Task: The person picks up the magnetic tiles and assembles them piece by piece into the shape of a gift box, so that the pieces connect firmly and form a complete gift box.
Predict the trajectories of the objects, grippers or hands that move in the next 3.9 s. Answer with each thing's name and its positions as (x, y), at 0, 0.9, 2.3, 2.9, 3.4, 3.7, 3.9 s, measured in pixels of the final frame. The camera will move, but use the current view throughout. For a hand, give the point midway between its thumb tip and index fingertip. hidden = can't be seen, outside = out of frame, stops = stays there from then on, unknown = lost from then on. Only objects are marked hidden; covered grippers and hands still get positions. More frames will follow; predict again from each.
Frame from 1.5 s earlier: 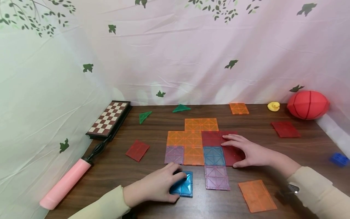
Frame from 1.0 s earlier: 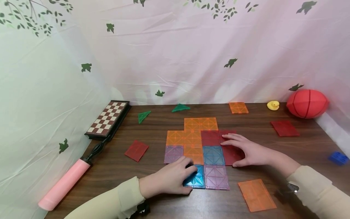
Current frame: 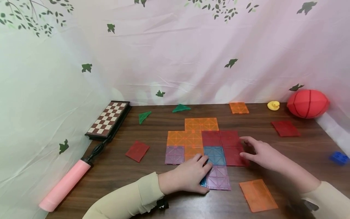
blue square magnetic tile: (203, 181) (202, 178) (195, 161) stops
left hand: (214, 179) (216, 178) (198, 148) (169, 141) (171, 141) (178, 147) (182, 148)
right hand: (242, 148) (238, 134) (229, 136) stops

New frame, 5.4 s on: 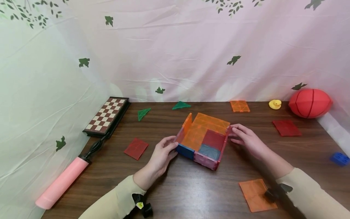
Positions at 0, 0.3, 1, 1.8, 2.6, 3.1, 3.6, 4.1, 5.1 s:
blue square magnetic tile: (185, 152) (178, 142) (177, 140) (179, 128) (179, 128) (181, 128) stops
left hand: (179, 141) (175, 131) (179, 146) (181, 134) (181, 135) (184, 135) stops
right hand: (234, 129) (237, 140) (236, 122) (244, 139) (238, 134) (232, 132) (230, 131) (238, 108) (242, 103)

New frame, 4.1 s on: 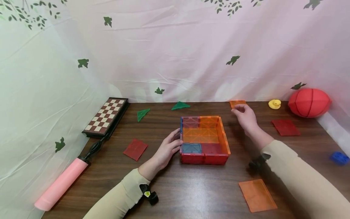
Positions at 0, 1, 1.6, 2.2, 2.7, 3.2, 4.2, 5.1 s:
orange square magnetic tile: (237, 105) (238, 105) (217, 104) (190, 122) (191, 124) stops
red square magnetic tile: (286, 127) (286, 127) (286, 127) (286, 127) (286, 127) (286, 127) (283, 125) (259, 119)
right hand: (238, 108) (241, 103) (220, 107) (192, 126) (194, 128) (203, 115) (290, 122) (259, 118)

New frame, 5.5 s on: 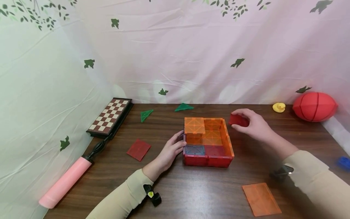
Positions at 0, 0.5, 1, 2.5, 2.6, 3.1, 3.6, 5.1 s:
red square magnetic tile: (239, 120) (218, 123) stops
orange square magnetic tile: (261, 200) (261, 200) (261, 200) (261, 200) (261, 200) (261, 200) (261, 199) (194, 143)
right hand: (236, 121) (215, 125) (211, 129) (255, 157) (260, 167) (263, 202) (260, 206) (195, 148)

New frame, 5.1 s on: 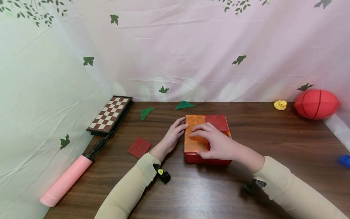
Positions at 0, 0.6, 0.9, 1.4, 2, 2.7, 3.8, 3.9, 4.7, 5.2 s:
red square magnetic tile: (139, 147) (139, 147) (139, 147) (141, 147) (143, 146) (156, 134) (225, 142) (225, 143) (220, 142) (220, 142)
left hand: (190, 121) (190, 121) (186, 128) (157, 136) (145, 148) (160, 135) (231, 148) (231, 148) (211, 127) (189, 142)
right hand: (196, 146) (200, 141) (217, 119) (224, 117) stops

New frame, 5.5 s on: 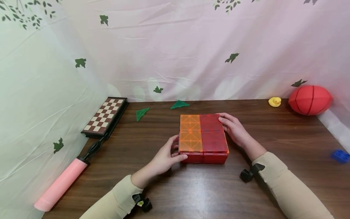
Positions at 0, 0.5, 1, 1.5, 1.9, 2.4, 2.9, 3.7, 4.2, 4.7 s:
orange square magnetic tile: (190, 122) (194, 120) (201, 119) (207, 120) (207, 120) (212, 123) stops
red square magnetic tile: (211, 122) (215, 125) (218, 132) (218, 138) (218, 137) (217, 142) stops
orange square magnetic tile: (191, 141) (188, 138) (186, 131) (188, 128) (188, 127) (192, 125) stops
red square magnetic tile: (214, 141) (211, 143) (203, 146) (197, 146) (197, 145) (194, 143) stops
green triangular magnetic tile: (141, 113) (141, 113) (141, 113) (141, 113) (141, 113) (141, 113) (141, 113) (142, 112) (143, 114) (159, 114)
left hand: (186, 145) (183, 142) (178, 136) (174, 131) (180, 140) (184, 136) (177, 131) (140, 112) (140, 113) (156, 114)
right hand: (220, 117) (226, 121) (235, 131) (237, 135) (224, 122) (228, 129) (230, 129) (224, 121) stops

